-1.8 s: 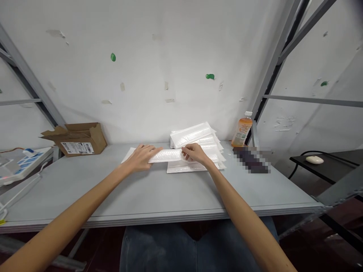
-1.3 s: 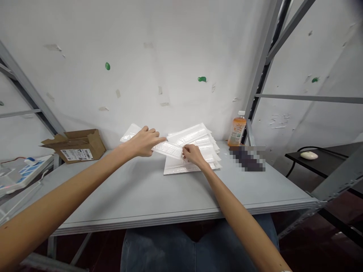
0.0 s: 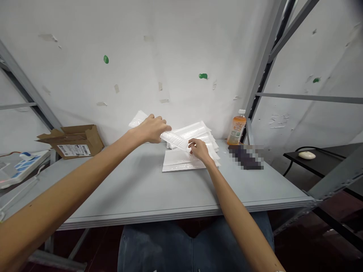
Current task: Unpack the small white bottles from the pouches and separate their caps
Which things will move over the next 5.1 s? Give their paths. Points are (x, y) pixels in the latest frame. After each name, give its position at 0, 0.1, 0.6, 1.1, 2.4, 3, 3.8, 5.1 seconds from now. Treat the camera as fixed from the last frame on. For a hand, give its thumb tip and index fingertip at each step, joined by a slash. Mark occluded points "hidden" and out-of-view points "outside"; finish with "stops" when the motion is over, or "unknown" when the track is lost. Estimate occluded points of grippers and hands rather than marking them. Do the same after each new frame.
white padded pouch: (161, 134) (159, 132) (156, 136) (149, 153) (140, 160) (154, 136) (162, 131) (133, 156)
left hand: (160, 137)/(165, 135) (159, 137)/(164, 136) (155, 139)/(164, 136) (142, 158)/(156, 149) (151, 164)/(149, 155) (159, 141)/(161, 135) (168, 139)/(172, 133) (143, 160)/(140, 153)
right hand: (193, 146)/(187, 145) (193, 146)/(187, 145) (188, 149)/(184, 148) (185, 151)/(184, 152) (186, 150)/(183, 151) (190, 150)/(185, 149) (185, 149)/(185, 148) (194, 149)/(191, 149)

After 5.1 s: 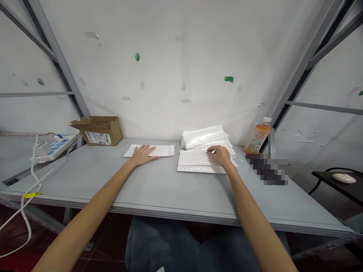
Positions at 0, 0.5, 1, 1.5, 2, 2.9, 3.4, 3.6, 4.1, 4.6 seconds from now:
white padded pouch: (150, 151) (148, 146) (152, 144) stops
small white bottle: hidden hidden hidden hidden (188, 156) (182, 152) (179, 150) (177, 149) (178, 149) (151, 148)
small white bottle: hidden hidden hidden hidden hidden (189, 159) (184, 158) (181, 158) (183, 153) (167, 149)
left hand: (159, 156)/(155, 148) (156, 147)/(158, 142) (167, 141)/(170, 137) (188, 158)/(187, 157) (191, 160)/(191, 158) (187, 154)/(186, 154) (184, 152)/(180, 150) (181, 149)/(179, 150) (182, 148)/(183, 152) (157, 149)/(156, 148)
right hand: (210, 153)/(206, 152) (210, 153)/(206, 153) (209, 150)/(205, 151) (195, 155)/(192, 155) (191, 155)/(190, 154) (187, 153)/(187, 156) (182, 152)/(185, 153) (178, 153)/(180, 156) (180, 153)/(188, 150) (165, 152)/(167, 147)

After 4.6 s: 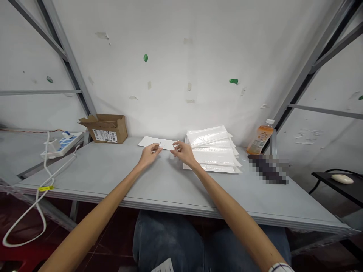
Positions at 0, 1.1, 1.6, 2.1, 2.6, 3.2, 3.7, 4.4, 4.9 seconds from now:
white padded pouch: (213, 159) (213, 159) (213, 159) (210, 158) (212, 159) (207, 135) (213, 132) (211, 131) (209, 130)
small white bottle: (174, 148) (161, 150) stops
left hand: (164, 148)/(162, 147) (162, 156)/(157, 145) (163, 151)/(156, 138) (213, 168)/(210, 156) (213, 166)/(211, 153) (211, 144)/(211, 136) (215, 142)/(218, 135) (214, 139)/(216, 135) (213, 139)/(217, 134)
right hand: (171, 151)/(173, 146) (161, 155)/(161, 146) (177, 150)/(178, 139) (230, 149)/(228, 151) (230, 149)/(229, 153) (230, 146)/(226, 149) (230, 147)/(227, 150) (230, 147)/(228, 149) (223, 149)/(223, 150)

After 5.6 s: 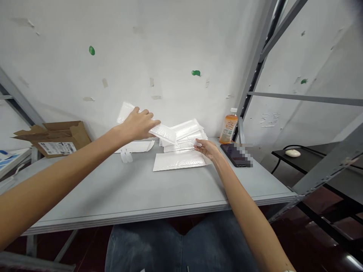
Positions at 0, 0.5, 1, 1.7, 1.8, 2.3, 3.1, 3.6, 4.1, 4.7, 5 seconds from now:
white padded pouch: (147, 126) (133, 138) (129, 143) stops
small white bottle: hidden hidden hidden (176, 152) (178, 155) (164, 157) (108, 158) (117, 158) stops
small white bottle: hidden hidden hidden (184, 150) (183, 150) (186, 148) (139, 155) (135, 156) stops
left hand: (158, 135)/(156, 126) (130, 144)/(132, 134) (122, 152)/(121, 147) (180, 156)/(176, 149) (183, 160)/(177, 159) (173, 160)/(162, 164) (116, 159)/(110, 163) (122, 162)/(119, 161) (122, 163)/(122, 162) (124, 163)/(123, 157) (113, 155)/(105, 142)
right hand: (195, 140)/(197, 140) (193, 141)/(197, 142) (193, 142)/(197, 143) (181, 144)/(184, 147) (179, 144)/(182, 149) (179, 147)/(184, 145) (138, 161)/(140, 158) (134, 161)/(135, 160) (135, 161)/(135, 161) (136, 162)/(135, 160) (157, 151)/(156, 147)

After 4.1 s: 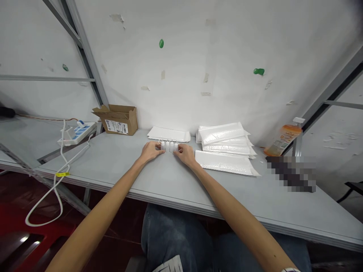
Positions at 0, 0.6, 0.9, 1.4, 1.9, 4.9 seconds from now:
white padded pouch: (225, 163) (225, 163) (225, 163) (227, 163) (225, 162) (238, 136)
left hand: (165, 151)/(163, 150) (167, 152)/(165, 146) (164, 142)/(156, 129) (228, 166)/(226, 150) (228, 170)/(224, 159) (240, 148)/(236, 141)
right hand: (175, 152)/(175, 152) (177, 153)/(176, 151) (201, 147)/(200, 143) (245, 152)/(244, 157) (242, 158)/(247, 163) unknown

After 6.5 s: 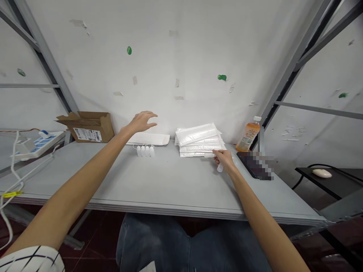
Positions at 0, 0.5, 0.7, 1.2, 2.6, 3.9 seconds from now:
small white bottle: (209, 156) (193, 158) (190, 160) (189, 160) (171, 163) (135, 151)
small white bottle: (220, 168) (209, 175) (209, 172) (204, 166) (196, 158) (157, 152)
left hand: (157, 123)/(158, 117) (197, 165)/(193, 168) (193, 163)/(188, 163) (196, 164)/(188, 163) (173, 169)/(169, 170) (137, 154)/(131, 155)
right hand: (212, 150)/(214, 155) (194, 153)/(198, 162) (200, 148)/(201, 157) (199, 154)/(197, 157) (192, 162)/(194, 163) (156, 155)/(158, 150)

